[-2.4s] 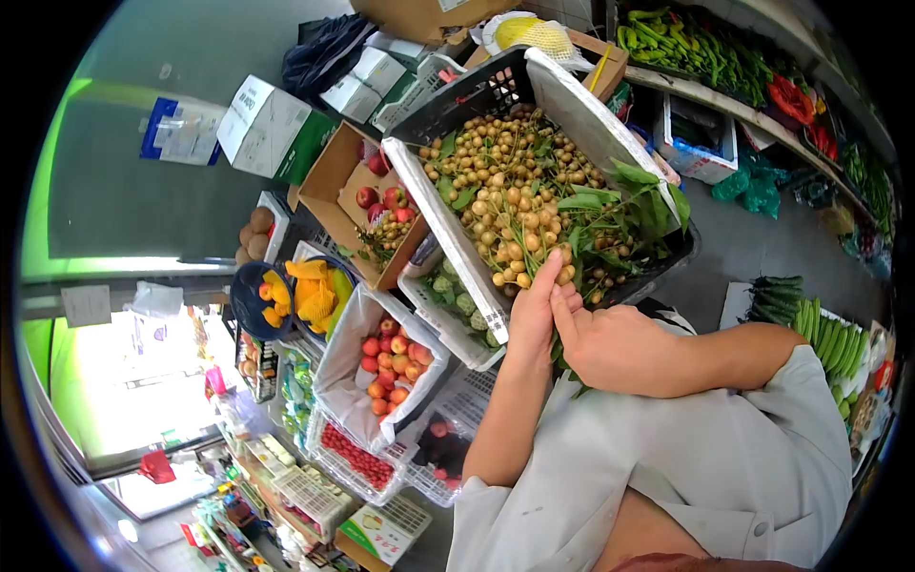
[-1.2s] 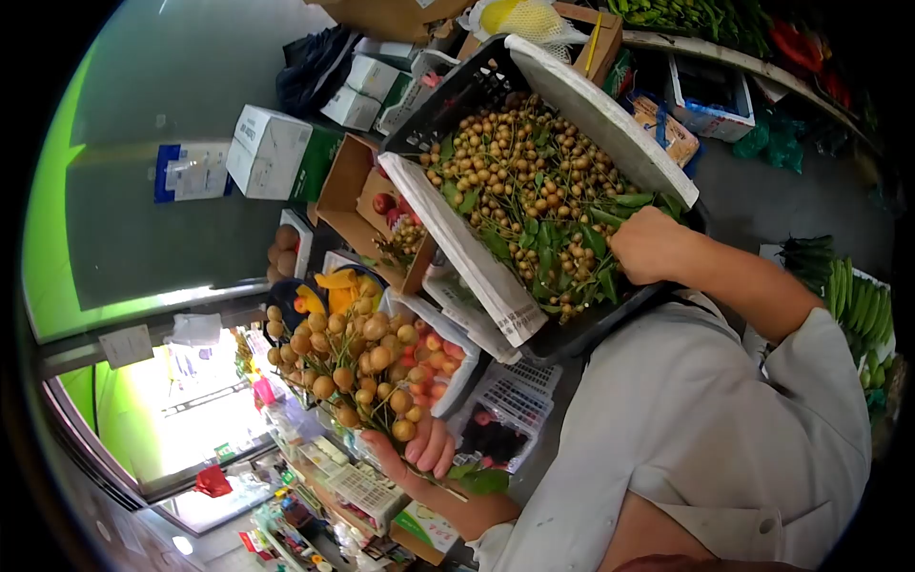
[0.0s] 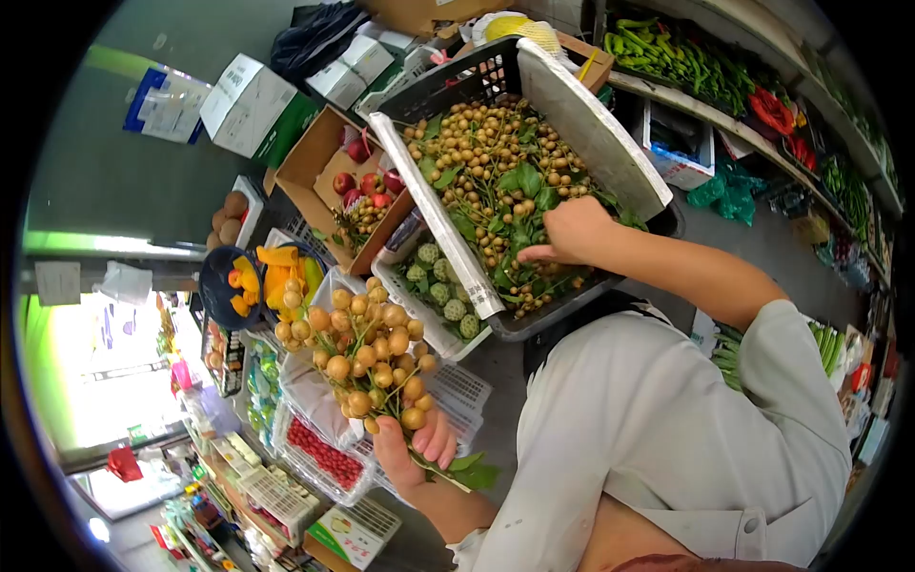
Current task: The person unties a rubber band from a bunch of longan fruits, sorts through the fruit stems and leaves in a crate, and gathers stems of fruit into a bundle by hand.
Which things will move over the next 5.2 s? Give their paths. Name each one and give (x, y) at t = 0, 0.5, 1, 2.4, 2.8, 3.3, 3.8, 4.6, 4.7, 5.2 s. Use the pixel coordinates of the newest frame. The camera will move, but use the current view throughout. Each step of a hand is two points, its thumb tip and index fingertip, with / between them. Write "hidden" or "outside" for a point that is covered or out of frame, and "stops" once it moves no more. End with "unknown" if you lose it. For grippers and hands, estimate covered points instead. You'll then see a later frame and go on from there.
large bundle of longan stems: (366, 355) (378, 360) (384, 371) (381, 365) (383, 338) (392, 332) (409, 311) (482, 208) (507, 185) (542, 180)
handful of green leaves: (526, 193) (525, 205) (501, 82) (548, 100) stops
leafy longan branch: hidden hidden hidden (501, 133) (537, 158) (523, 173) (523, 173) hidden hidden hidden
small longan sprig with large leaves: hidden hidden hidden hidden hidden hidden hidden (575, 56) (600, 56) (615, 108)
left hand: (364, 420)/(417, 394) (380, 421)/(423, 399) (386, 431)/(429, 409) (386, 427)/(431, 403) (383, 400)/(429, 377) (403, 399)/(445, 376) (414, 382)/(457, 355) (525, 315)/(539, 297) (535, 272)/(554, 289) (551, 209)/(582, 241)
right hand: (531, 259)/(576, 239) (566, 202)/(557, 187) (501, 92)/(493, 82) (506, 101)/(507, 112) (539, 108)/(539, 126) (567, 144)/(542, 135) (512, 99)/(492, 92) (635, 66)/(636, 92) (660, 77)/(657, 102) (669, 130)/(661, 150)

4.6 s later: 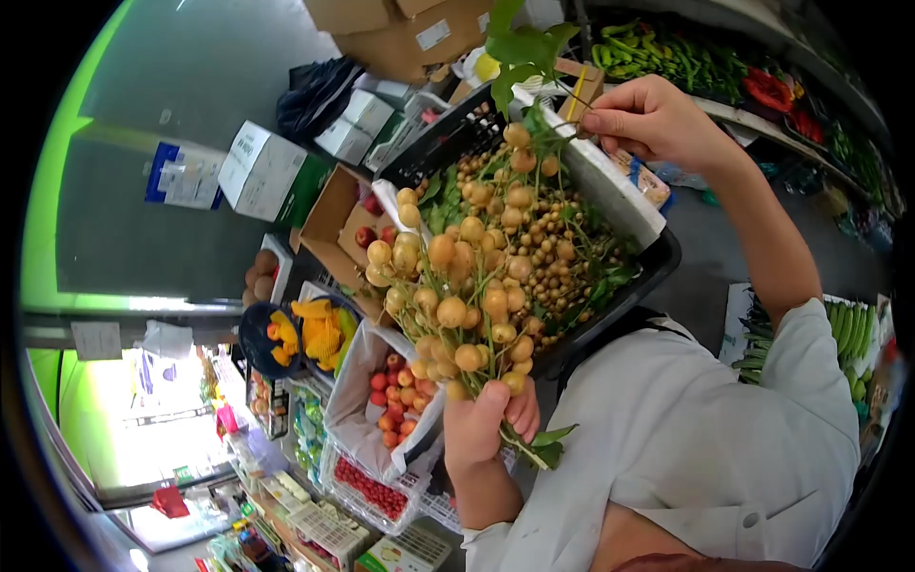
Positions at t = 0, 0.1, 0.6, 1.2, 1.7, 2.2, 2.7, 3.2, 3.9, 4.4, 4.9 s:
large bundle of longan stems: (457, 293) (478, 268) (523, 242) (505, 262) (493, 278) (490, 270) (496, 267) (503, 263) (502, 261) (489, 282) (491, 279)
small longan sprig with large leaves: (529, 122) (551, 118) (579, 163) (568, 182) (534, 232) (546, 249) (570, 256) (562, 275) (586, 338) hidden hidden
left hand: (494, 385)/(519, 359) (504, 346)/(532, 350) (533, 270)/(567, 293) (528, 286)/(554, 309) (530, 281)/(556, 302) (544, 283)/(565, 299) (506, 288)/(558, 307) (538, 289)/(568, 303) (547, 291)/(557, 316) (510, 311)/(524, 325) (508, 305)/(521, 332)
right hand: (589, 118)/(596, 143) (613, 126)/(617, 149) (633, 176)/(632, 195) (615, 183)/(613, 205) (562, 277)/(567, 284) (553, 304)/(559, 316) (566, 285)/(565, 288) (561, 312)/(559, 312) (610, 354)/(615, 358) (614, 242)/(632, 233) (561, 211)/(562, 205)

